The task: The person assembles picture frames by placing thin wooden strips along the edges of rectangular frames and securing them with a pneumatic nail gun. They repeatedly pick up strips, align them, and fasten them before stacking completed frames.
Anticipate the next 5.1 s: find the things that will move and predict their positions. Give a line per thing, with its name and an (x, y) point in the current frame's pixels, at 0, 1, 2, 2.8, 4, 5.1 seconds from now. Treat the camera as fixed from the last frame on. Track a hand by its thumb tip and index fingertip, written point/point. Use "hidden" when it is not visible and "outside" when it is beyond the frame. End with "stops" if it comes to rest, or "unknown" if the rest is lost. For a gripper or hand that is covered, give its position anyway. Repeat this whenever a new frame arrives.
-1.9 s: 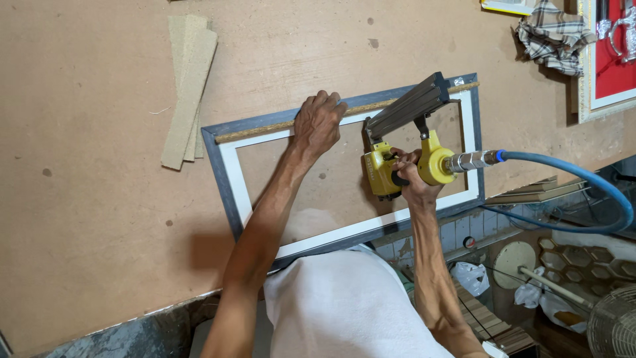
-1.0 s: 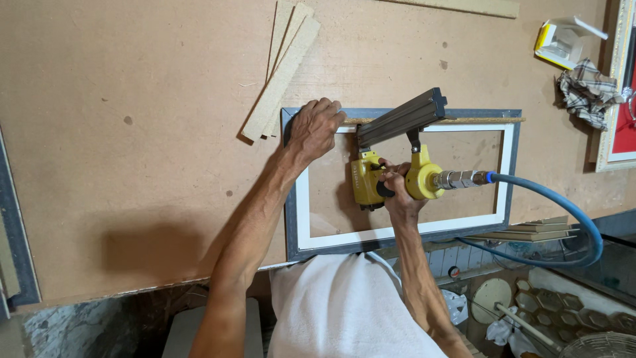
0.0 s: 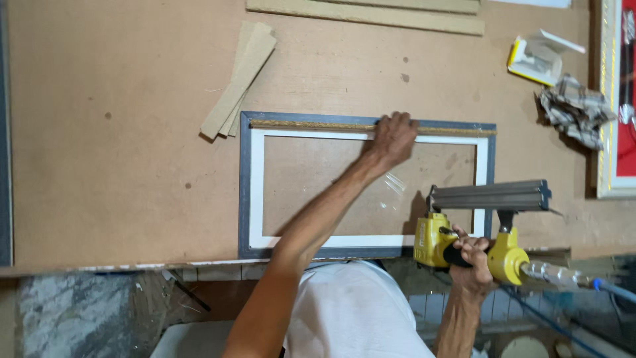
yellow pneumatic nail gun: (467, 234) (480, 170) (381, 134) (295, 127) (290, 181) (477, 169)
short wooden strip: (238, 86) (207, 130) (247, 179) (248, 176) (243, 189) (242, 178)
left hand: (396, 140)/(408, 129) (208, 163)/(202, 157) (255, 186)/(245, 177) (261, 183)/(247, 176) (259, 208)/(247, 196) (244, 187)/(237, 174)
right hand: (470, 246)/(479, 248) (487, 187)/(494, 193) (397, 149)/(401, 142) (311, 135)/(310, 137) (312, 189)/(311, 189) (479, 180)/(482, 175)

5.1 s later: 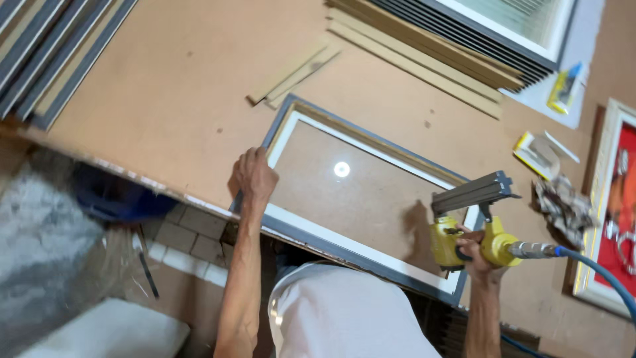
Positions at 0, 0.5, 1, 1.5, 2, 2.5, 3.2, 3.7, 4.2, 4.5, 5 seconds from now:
yellow pneumatic nail gun: (469, 229) (522, 302) (521, 297) (524, 306) (524, 314) (530, 315) (521, 320) (522, 317) (524, 319) (524, 318) (527, 316)
grey and white picture frame: (358, 199) (351, 147) (368, 184) (379, 211) stops
long wooden strip: (383, 147) (412, 106) (384, 198) (365, 259) stops
long wooden strip: (412, 70) (412, 70) (412, 70) (412, 70) (412, 70) (412, 70) (404, 87) (412, 121) (407, 119) (396, 127) (387, 163)
short wooden strip: (268, 149) (244, 46) (382, 158) (486, 243) stops
left hand: (262, 165)/(262, 152) (243, 63)/(239, 30) unknown
right hand: (468, 240)/(472, 235) (519, 304)/(524, 311) (521, 299)/(534, 303) (529, 303)/(542, 305) (539, 309)/(551, 314) (531, 320)/(542, 323) (520, 324)/(525, 331) (521, 323)/(526, 327) (521, 322)/(528, 328) (524, 323)/(531, 328) (524, 320)/(532, 323)

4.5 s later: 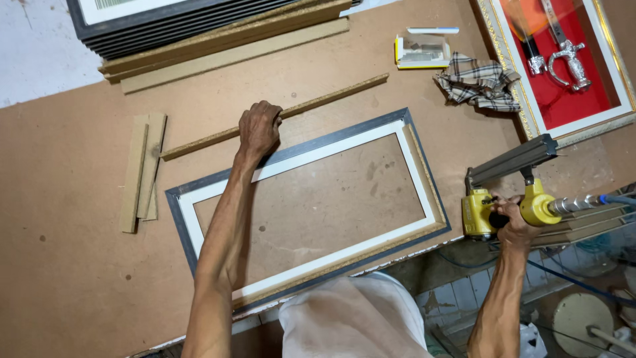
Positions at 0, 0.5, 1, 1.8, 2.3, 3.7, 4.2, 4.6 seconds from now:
yellow pneumatic nail gun: (505, 195) (506, 193) (507, 194) (493, 187) (418, 157) (359, 174) (366, 176) (326, 195)
long wooden strip: (276, 116) (293, 159) (292, 160) (291, 163) (290, 166) (287, 162) (291, 164) (293, 157)
left hand: (277, 117)/(279, 112) (290, 161)/(296, 153) (294, 157)/(300, 152) (325, 152)/(334, 141) (329, 155)/(339, 141) (295, 162)/(302, 156) (297, 161)/(305, 156) (257, 171)/(263, 168)
right hand: (507, 201)/(515, 200) (505, 199)/(513, 197) (507, 201)/(514, 199) (494, 197)/(502, 197) (421, 169)/(425, 164) (366, 187)/(366, 180) (372, 191)/(373, 187) (330, 204)/(332, 197)

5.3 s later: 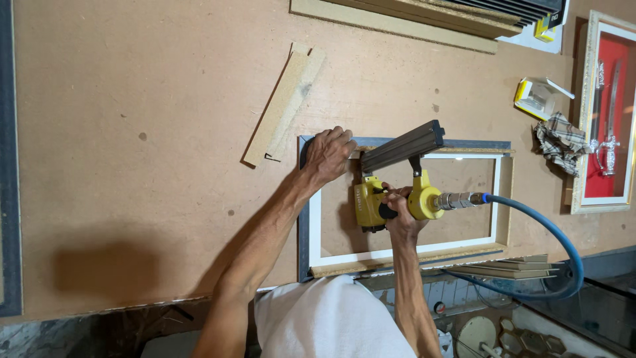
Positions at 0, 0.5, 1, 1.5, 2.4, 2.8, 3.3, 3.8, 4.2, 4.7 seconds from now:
yellow pneumatic nail gun: (393, 185) (393, 187) (418, 198) (407, 182) (383, 177) (384, 175) (386, 175) (388, 174) (358, 139) (349, 137)
short wooden strip: (275, 109) (275, 109) (275, 109) (269, 101) (257, 200) (278, 190) (299, 190) (297, 184) (301, 185) (303, 193)
left hand: (340, 151)/(347, 148) (337, 148)/(343, 150) (362, 146)/(368, 145) (263, 110)/(258, 97) (253, 190)/(224, 191) (264, 186)/(252, 181) (292, 189)/(285, 184) (296, 185)/(283, 176) (297, 188)/(285, 177) (301, 187)/(286, 179)
right hand: (396, 195)/(401, 192) (395, 200)/(401, 196) (422, 207)/(428, 204) (411, 192)/(415, 187) (383, 182)/(389, 179) (384, 181)/(388, 180) (388, 185)/(394, 183) (395, 183)/(398, 178) (374, 149)/(376, 149) (365, 146)/(369, 148)

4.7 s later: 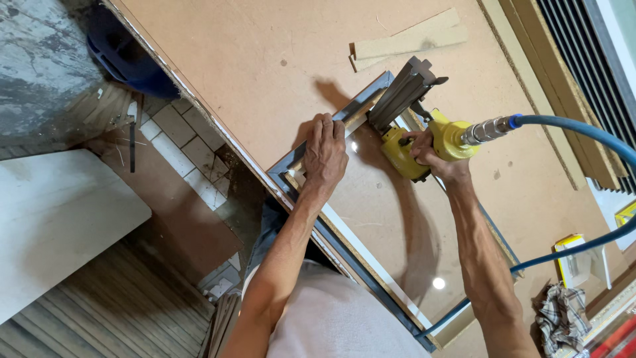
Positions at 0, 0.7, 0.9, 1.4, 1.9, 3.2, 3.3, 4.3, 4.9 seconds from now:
yellow pneumatic nail gun: (417, 131) (410, 141) (389, 162) (368, 169) (370, 169) outside outside stops
grey and white picture frame: (396, 209) (396, 209) (396, 209) (396, 209) (396, 209) (416, 245) (423, 244) hidden hidden
long wooden strip: (356, 254) (356, 254) (356, 254) (356, 254) (356, 254) (393, 313) (396, 318) hidden hidden
short wooden strip: (462, 320) (462, 320) hidden hidden hidden outside outside hidden hidden
short wooden strip: (343, 129) (346, 126) (343, 126) (344, 122) (343, 121) (308, 110) (315, 114) hidden hidden
left hand: (336, 142)/(335, 122) (338, 140)/(336, 119) (323, 156)/(321, 135) (318, 157)/(316, 140) (318, 157)/(313, 140) (343, 80)/(349, 103) (354, 90)/(361, 99) unknown
right hand: (422, 150)/(424, 153) (414, 161)/(418, 162) (394, 183)/(398, 184) (379, 183)/(384, 185) (381, 185)/(385, 187) outside outside/(444, 343) unknown

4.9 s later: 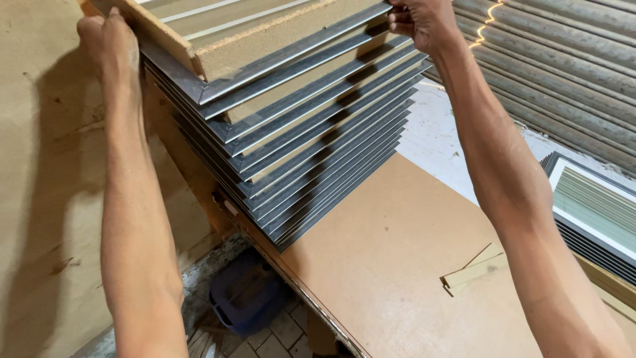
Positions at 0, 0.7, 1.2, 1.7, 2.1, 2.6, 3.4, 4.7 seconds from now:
grey and white picture frame: (601, 207) (601, 207) (601, 207) (601, 207) (620, 248) (603, 330) outside outside
long wooden strip: (614, 301) (614, 301) (614, 301) (614, 301) (614, 301) (614, 301) (614, 301) (581, 299)
pair of short wooden strips: (475, 271) (475, 271) (475, 271) (463, 271) (449, 269) (460, 279) stops
left hand: outside/(123, 13) (283, 295)/(289, 294) (477, 309)/(470, 287) (467, 276)/(462, 258) (440, 275)/(436, 260) (536, 280)/(534, 281) (388, 349)/(378, 341) (575, 312)/(569, 293)
right hand: outside (568, 342)/(570, 337) outside outside outside outside outside outside

